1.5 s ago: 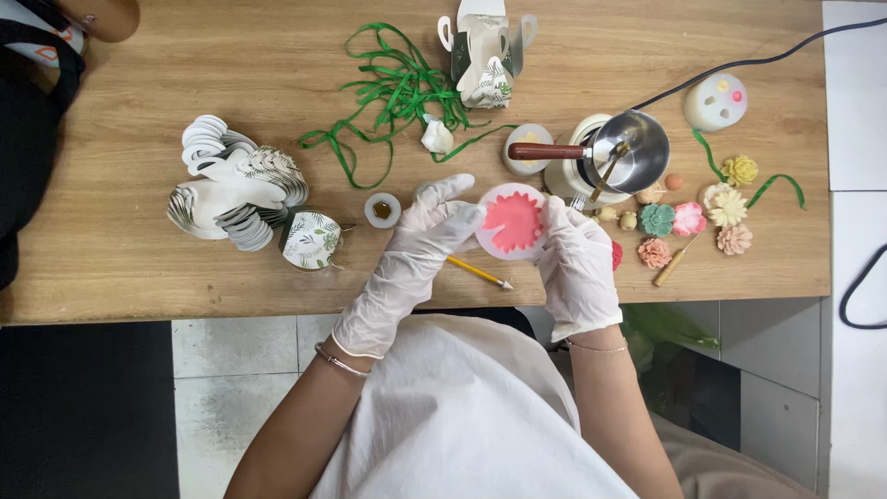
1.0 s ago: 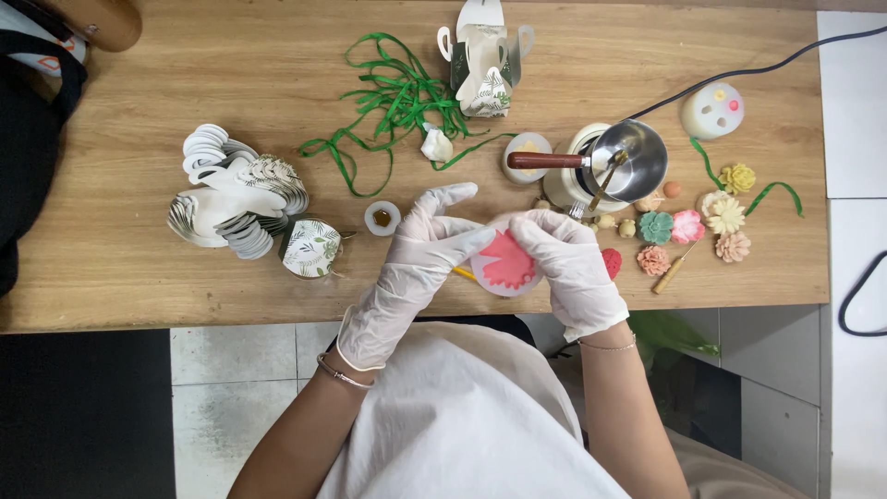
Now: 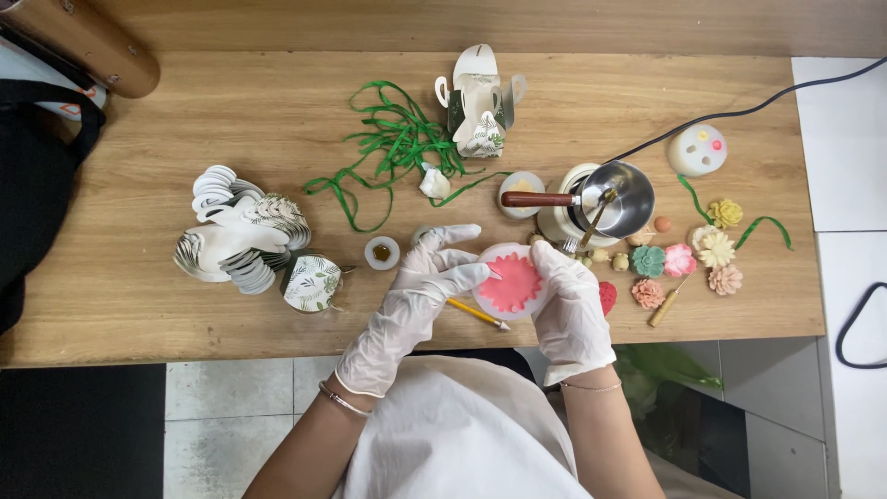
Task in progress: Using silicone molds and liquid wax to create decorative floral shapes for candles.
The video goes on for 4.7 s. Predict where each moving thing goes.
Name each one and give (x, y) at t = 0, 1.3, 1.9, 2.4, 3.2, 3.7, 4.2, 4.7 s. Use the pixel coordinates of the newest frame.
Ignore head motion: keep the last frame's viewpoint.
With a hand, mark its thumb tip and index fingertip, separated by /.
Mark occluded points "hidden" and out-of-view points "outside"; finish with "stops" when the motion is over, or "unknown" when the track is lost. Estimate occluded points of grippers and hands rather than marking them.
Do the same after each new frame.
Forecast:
pink wax daisy: (510, 281) (514, 290) (505, 279) (498, 277) (500, 272) (494, 267) (494, 257) (489, 250)
translucent silicone daisy mold: (510, 283) (513, 290) (504, 281) (497, 278) (499, 273) (493, 268) (492, 259) (490, 253)
left hand: (484, 274)/(474, 230) (479, 268)/(475, 234) (471, 260)/(466, 232) (471, 259)/(465, 232) (468, 262)/(456, 228) (463, 247)/(453, 225) stops
right hand: (546, 249)/(532, 245) (547, 252)/(502, 258) (527, 262)/(517, 241) (527, 255)/(520, 239) (529, 250)/(524, 235) (517, 255)/(523, 248) (519, 242)/(526, 239) (528, 245)/(525, 235)

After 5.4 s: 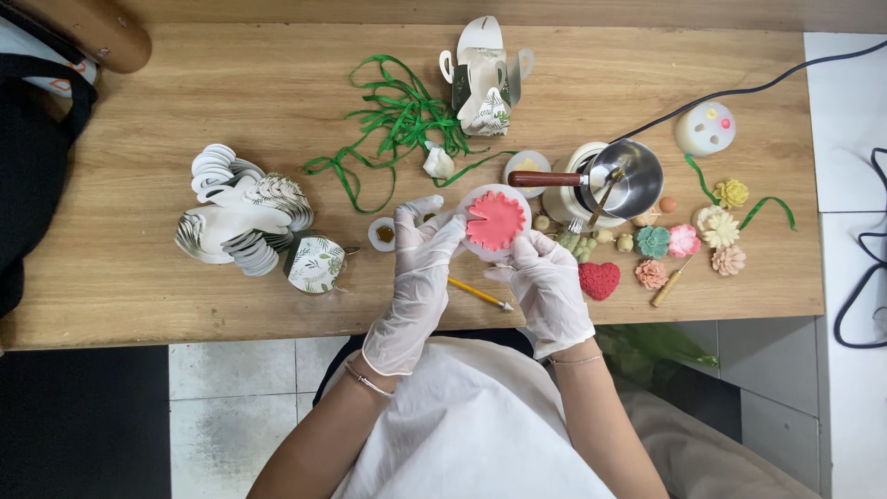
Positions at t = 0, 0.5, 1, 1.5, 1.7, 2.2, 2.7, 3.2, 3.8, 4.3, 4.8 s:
pink wax daisy: (495, 222) (498, 221) (502, 230) (497, 231) (502, 234) (511, 236) (498, 240) (486, 242) (478, 250) (468, 249) (463, 248)
translucent silicone daisy mold: (495, 223) (496, 223) (501, 234) (496, 236) (502, 238) (513, 242) (521, 236) (510, 237) (531, 254) hidden hidden
left hand: (459, 219)/(437, 200) (454, 226)/(437, 210) (462, 229)/(441, 213) (462, 230)/(442, 214) (464, 231)/(456, 215) (484, 239)/(486, 225) (476, 228)/(494, 217) (481, 239)/(487, 227) (450, 232)/(492, 206) (450, 240)/(472, 202) (451, 242)/(466, 202)
right hand: (515, 240)/(506, 239) (520, 242)/(502, 226) (519, 252)/(516, 225) (517, 260)/(519, 223) (521, 261)/(520, 226) (528, 263)/(533, 230) (514, 272)/(533, 235) (510, 272)/(532, 224) (549, 259)/(557, 243) (475, 265)/(485, 244) (511, 255)/(485, 250)

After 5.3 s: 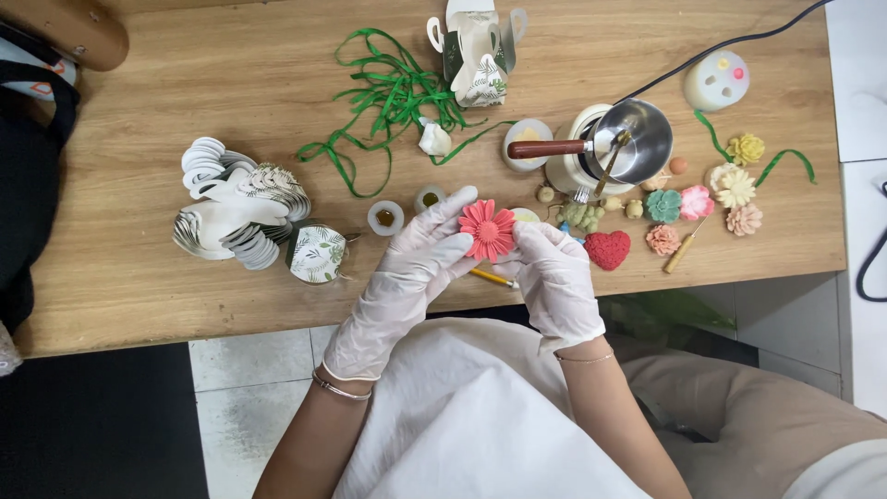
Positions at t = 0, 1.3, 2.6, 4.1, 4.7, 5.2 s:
pink wax daisy: (486, 230) (489, 238) (508, 236) (518, 236) (466, 201) (459, 214)
left hand: (455, 231)/(465, 192) (470, 248)/(478, 200) (484, 235)/(495, 201) (497, 239)/(508, 212) (443, 218)/(494, 204) (429, 214)/(444, 195)
right hand: (523, 230)/(511, 227) (527, 230)/(514, 234) (544, 236)/(530, 229) (554, 236)/(535, 232) (569, 234)/(539, 237) (560, 236)/(526, 242)

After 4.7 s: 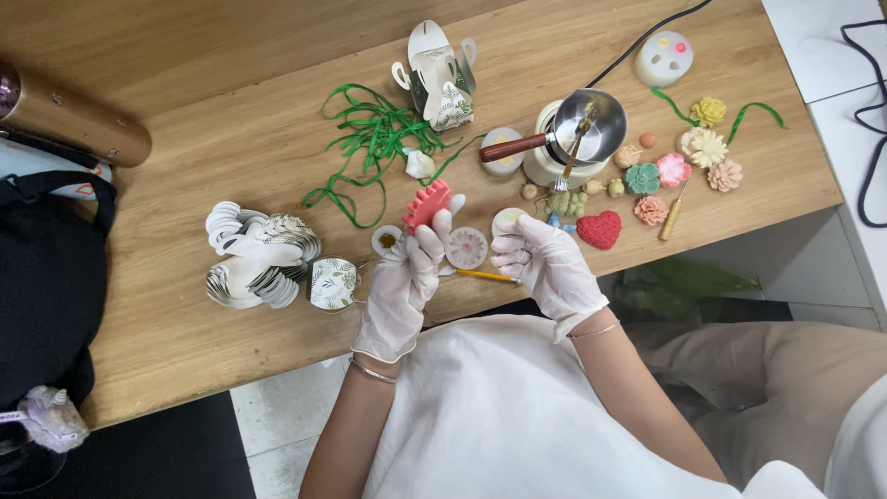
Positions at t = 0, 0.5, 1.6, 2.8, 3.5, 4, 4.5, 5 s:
pink wax daisy: (427, 207) (416, 219) (466, 244) (390, 175) (402, 182) stops
small crumpled white lump: (419, 164) (419, 164) (419, 164) (419, 164) (419, 164) (428, 165) (335, 154) (312, 185)
left hand: (409, 226)/(454, 205) (397, 226)/(408, 206) (444, 250)/(444, 227) (378, 176)/(383, 170) (374, 198)/(362, 183) (433, 172)/(423, 148) (345, 153)/(327, 152) (354, 251)/(341, 223)
right hand: (529, 218)/(503, 228) (520, 222)/(493, 234) (495, 249)/(481, 240) (524, 251)/(512, 252) (521, 256)/(509, 257) (525, 265)/(516, 264) (520, 240)/(524, 223) (485, 176)/(489, 138)

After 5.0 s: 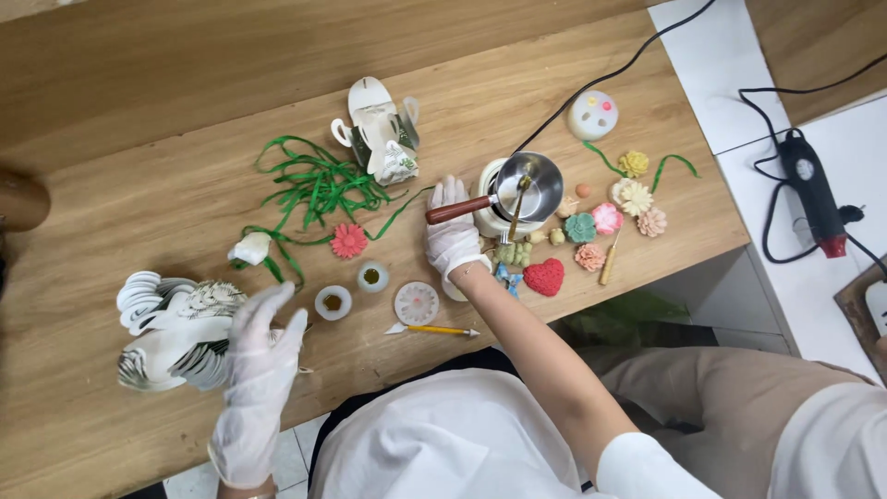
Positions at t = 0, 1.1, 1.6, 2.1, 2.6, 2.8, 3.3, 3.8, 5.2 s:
silicone mold with pale yellow wax: (453, 288) (453, 288) (453, 288) (453, 288) (453, 288) (453, 288) (432, 308) (416, 292) (423, 302)
left hand: (301, 316)/(286, 287) (316, 335)/(311, 313) (336, 351)/(325, 328) (343, 351)/(332, 329) (352, 352)/(340, 329) (356, 353)/(343, 330) (422, 303)/(399, 270) (425, 289)/(420, 270) (432, 297)/(425, 280)
right hand: (436, 223)/(438, 187) (474, 277)/(487, 236) (454, 324)/(454, 281) (455, 323)/(456, 278) (462, 306)/(467, 264) (454, 302)/(469, 245) (419, 333)/(458, 252) (426, 314)/(444, 253) (453, 277)/(436, 289)

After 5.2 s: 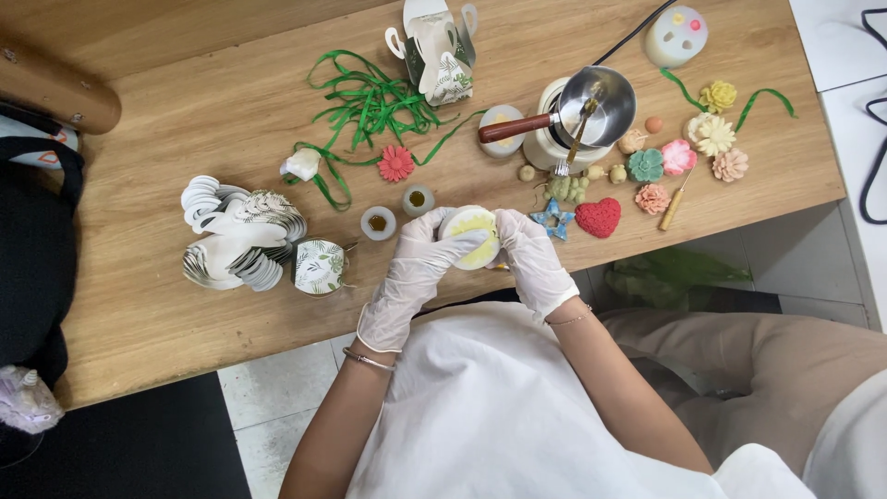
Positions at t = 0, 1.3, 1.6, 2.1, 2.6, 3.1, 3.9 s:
silicone mold with pale yellow wax: (470, 237) (470, 233) (466, 234) (460, 227) (464, 228) (482, 196) (541, 152)
left hand: (478, 235)/(473, 218) (480, 235)/(467, 212) (478, 233)/(469, 214) (463, 220)/(450, 206) (464, 221)/(460, 209) (487, 197)/(472, 180) (561, 140)/(543, 120)
right hand: (503, 215)/(484, 227) (504, 216)/(489, 220) (504, 213)/(485, 218) (491, 226)/(482, 226) (499, 219)/(479, 220) (524, 206)/(505, 190) (589, 142)/(573, 139)

